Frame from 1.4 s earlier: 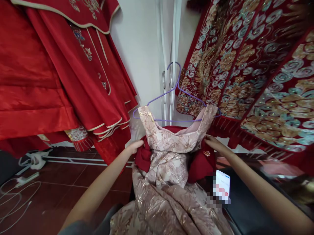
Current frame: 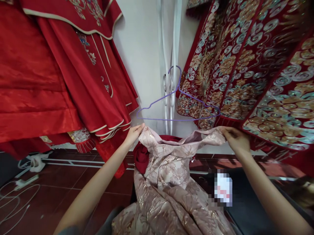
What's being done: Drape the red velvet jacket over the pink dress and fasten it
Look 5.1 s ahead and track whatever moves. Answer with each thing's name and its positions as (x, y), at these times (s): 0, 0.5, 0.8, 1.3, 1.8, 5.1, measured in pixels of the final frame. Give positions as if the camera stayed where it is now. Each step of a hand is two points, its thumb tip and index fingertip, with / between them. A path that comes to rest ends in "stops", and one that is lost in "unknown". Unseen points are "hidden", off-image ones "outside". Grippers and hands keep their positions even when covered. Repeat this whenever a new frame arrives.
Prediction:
red velvet jacket: (143, 155) (143, 155) (143, 155) (143, 155) (143, 155) (176, 121)
pink brocade dress: (170, 181) (172, 183) (172, 181) (172, 181) (169, 179) (164, 195)
purple clothes hanger: (178, 103) (178, 103) (176, 105) (174, 106) (176, 104) (176, 92)
left hand: (145, 124)/(148, 129) (159, 112)/(162, 117) (151, 111)/(153, 117) (154, 113)/(157, 117) (163, 120)/(167, 123) (132, 94)/(133, 99)

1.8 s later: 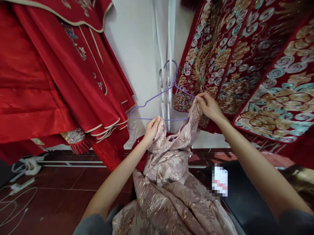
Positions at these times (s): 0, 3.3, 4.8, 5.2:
red velvet jacket: (139, 157) (173, 119) (173, 127) (174, 128)
pink brocade dress: (168, 178) (164, 194) stops
purple clothes hanger: (173, 101) (173, 88) stops
left hand: (160, 118)/(164, 121) (128, 91)/(129, 97) (168, 123)/(164, 119) (166, 122)/(166, 119)
right hand: (198, 98)/(196, 99) (218, 96)/(215, 97) (176, 121)/(176, 116) (173, 122)/(171, 119)

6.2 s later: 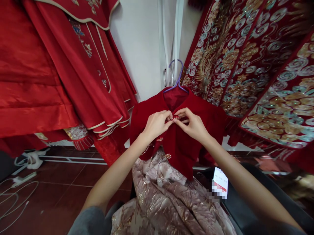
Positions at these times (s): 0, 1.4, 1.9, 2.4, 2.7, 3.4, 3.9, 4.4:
left hand: (172, 121)/(172, 121) (164, 131)/(169, 128) (163, 132)/(171, 129) (148, 135)/(149, 131) (149, 135)/(152, 132) (155, 134)/(154, 131) (152, 143)/(152, 140) (156, 152)/(155, 145)
right hand: (175, 120)/(176, 116) (169, 144)/(177, 134) (173, 146)/(178, 140) (159, 137)/(155, 133) (159, 135)/(156, 132) (158, 132)/(154, 130) (167, 138)/(165, 136) (165, 154)/(166, 152)

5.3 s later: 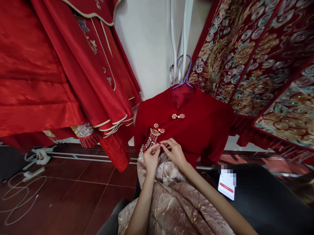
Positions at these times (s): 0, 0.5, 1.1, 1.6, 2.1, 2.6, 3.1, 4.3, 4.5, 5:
red velvet jacket: (182, 124) (182, 124) (182, 124) (182, 124) (182, 124) (183, 124) (184, 124) (187, 129) (185, 125) (187, 114)
left hand: (159, 148)/(159, 144) (151, 148)/(151, 146) (159, 148)/(160, 146) (159, 146)/(158, 146) (157, 138)/(157, 135) (161, 130)/(160, 127) (162, 124)/(168, 125) (164, 113)/(167, 101) (157, 113)/(160, 99) (141, 105)/(146, 97)
right hand: (163, 145)/(160, 144) (172, 146)/(169, 145) (167, 158)/(164, 144) (166, 160)/(163, 146) (167, 155)/(167, 147) (168, 154)/(169, 149) (170, 152)/(171, 150) (185, 114)/(198, 97) (194, 119)/(205, 99) (232, 111)/(227, 105)

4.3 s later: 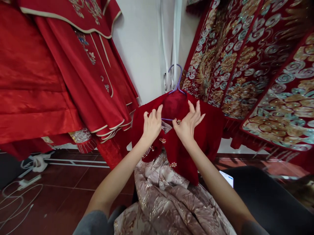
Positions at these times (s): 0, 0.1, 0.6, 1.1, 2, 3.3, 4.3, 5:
red velvet jacket: (177, 134) (175, 130) (178, 119) (175, 147) (140, 151) stops
pink brocade dress: (166, 196) (166, 196) (166, 196) (166, 196) (170, 178) (172, 182) stops
purple clothes hanger: (177, 99) (177, 99) (177, 99) (177, 99) (177, 99) (180, 108) (175, 105) (178, 103)
left hand: (158, 118)/(161, 106) (152, 118)/(154, 105) (137, 111)/(142, 103) (144, 138)/(144, 139) (150, 110)/(152, 108) (156, 113)/(157, 118) (159, 117)/(159, 124) (128, 120)/(129, 119)
right hand: (178, 118)/(189, 103) (187, 123)/(196, 105) (223, 115)/(219, 110) unknown

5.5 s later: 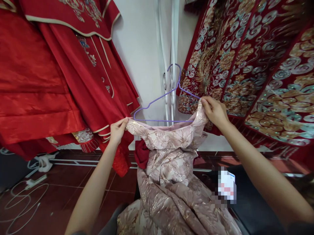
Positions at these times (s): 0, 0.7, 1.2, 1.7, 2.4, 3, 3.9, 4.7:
red velvet jacket: (142, 155) (142, 155) (143, 151) (170, 149) (176, 122) (181, 118) (177, 124) (179, 128)
left hand: (128, 118)/(131, 117) (147, 107)/(147, 104) (146, 137)/(146, 135) (143, 126)/(145, 126) (140, 97)/(139, 100) (143, 118)/(141, 114) (155, 114)/(152, 113) (172, 118)/(171, 115)
right hand: (203, 101)/(198, 100) (211, 104)/(206, 101) unknown

